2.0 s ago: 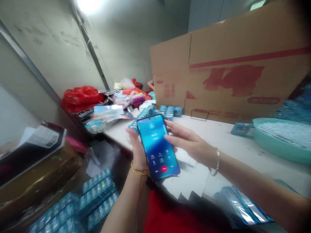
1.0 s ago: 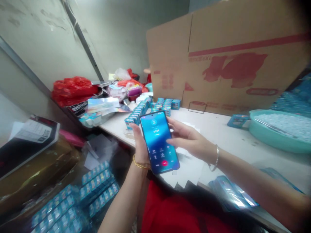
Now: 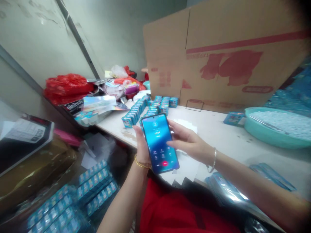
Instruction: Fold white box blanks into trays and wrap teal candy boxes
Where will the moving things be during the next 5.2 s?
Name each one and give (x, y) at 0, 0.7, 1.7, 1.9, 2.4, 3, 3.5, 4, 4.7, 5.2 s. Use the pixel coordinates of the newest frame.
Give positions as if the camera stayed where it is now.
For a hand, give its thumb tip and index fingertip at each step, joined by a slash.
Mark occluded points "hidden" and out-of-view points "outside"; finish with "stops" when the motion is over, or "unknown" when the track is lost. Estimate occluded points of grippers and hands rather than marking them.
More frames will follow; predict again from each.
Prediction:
smartphone: (160, 143) (161, 146) (164, 151) (164, 151) (165, 152) (167, 153) (169, 154) (169, 156) (172, 161) (173, 162)
left hand: (134, 124)/(166, 120) (138, 128)/(165, 122) (142, 135)/(173, 138) (143, 136)/(173, 138) (143, 136)/(174, 138) (147, 137)/(175, 140) (149, 138)/(176, 141) (151, 139)/(177, 143) (154, 143)/(181, 148) (156, 143)/(183, 149)
right hand: (168, 144)/(162, 119) (169, 146)/(165, 123) (184, 161)/(182, 175) (180, 171)/(175, 175) (176, 181)/(173, 170) (174, 182)/(172, 170) (176, 181)/(174, 174) (184, 176)/(185, 174) (184, 218)/(189, 208) (186, 218)/(190, 209)

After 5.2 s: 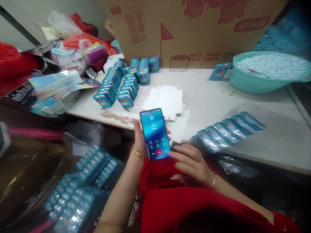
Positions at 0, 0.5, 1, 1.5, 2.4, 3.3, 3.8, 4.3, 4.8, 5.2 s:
smartphone: (155, 134) (156, 135) (158, 137) (158, 138) (161, 140) stops
left hand: (132, 119)/(164, 118) (134, 120)/(166, 121) (137, 121)/(168, 122) (137, 121)/(167, 123) (141, 123)/(172, 126) (142, 123)/(172, 124) (141, 125)/(173, 128) (140, 125)/(172, 126) stops
right hand: (172, 180)/(175, 172) (172, 181)/(177, 171) (177, 165)/(177, 157) (176, 173)/(179, 165) (174, 179)/(177, 171) (174, 178)/(177, 173) (172, 159)/(167, 148) (171, 165)/(164, 156) (169, 167)/(163, 154) (169, 168)/(164, 155)

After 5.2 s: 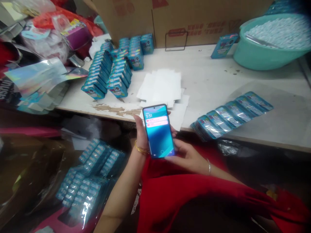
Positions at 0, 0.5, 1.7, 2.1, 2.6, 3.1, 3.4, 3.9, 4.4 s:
left hand: (133, 116)/(168, 112) (133, 116)/(169, 113) (135, 116)/(171, 113) (135, 116)/(171, 113) (135, 115)/(171, 113) (136, 115)/(168, 114) (137, 116)/(171, 114) (138, 116)/(172, 114) (143, 118)/(171, 118)
right hand: (167, 159)/(161, 145) (166, 159)/(162, 145) (167, 157)/(163, 146) (166, 157)/(163, 145) (166, 157)/(163, 145) (167, 157)/(163, 146) (166, 156)/(163, 145) (175, 141)/(165, 138) (161, 158)/(166, 136)

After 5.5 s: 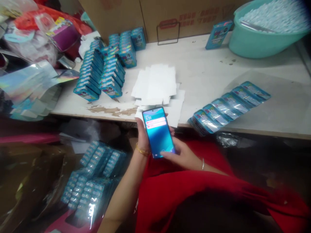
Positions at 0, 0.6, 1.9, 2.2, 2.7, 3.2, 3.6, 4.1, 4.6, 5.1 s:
smartphone: (158, 133) (160, 135) (158, 133) (157, 133) (157, 132) (158, 133) (157, 132) (158, 133) (162, 138) (162, 137)
right hand: (163, 151)/(160, 141) (175, 135)/(168, 151) (161, 151)/(161, 144) (168, 144)/(173, 145) (171, 166)/(176, 162) (169, 161)/(171, 157) (176, 163)/(180, 163) (175, 163)/(176, 157) (169, 151)/(172, 146) (168, 153)/(173, 149)

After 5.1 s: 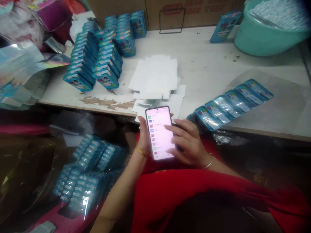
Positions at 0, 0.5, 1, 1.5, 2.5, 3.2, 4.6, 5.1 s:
right hand: (167, 150)/(171, 145) (167, 153)/(172, 149) (167, 160)/(173, 155) (167, 157)/(172, 152) (171, 159)/(172, 149) (167, 160)/(169, 149) (170, 152)/(172, 142) (167, 148)/(170, 141)

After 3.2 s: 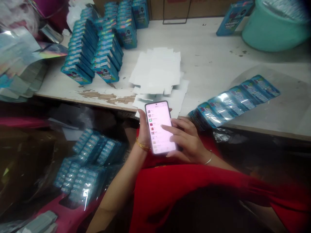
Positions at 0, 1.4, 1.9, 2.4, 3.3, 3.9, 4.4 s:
right hand: (167, 156)/(170, 144) (171, 148)/(173, 138) (168, 144)/(171, 137) (169, 160)/(171, 147) (171, 148)/(172, 141) (172, 147)/(174, 140) (175, 162)/(175, 150)

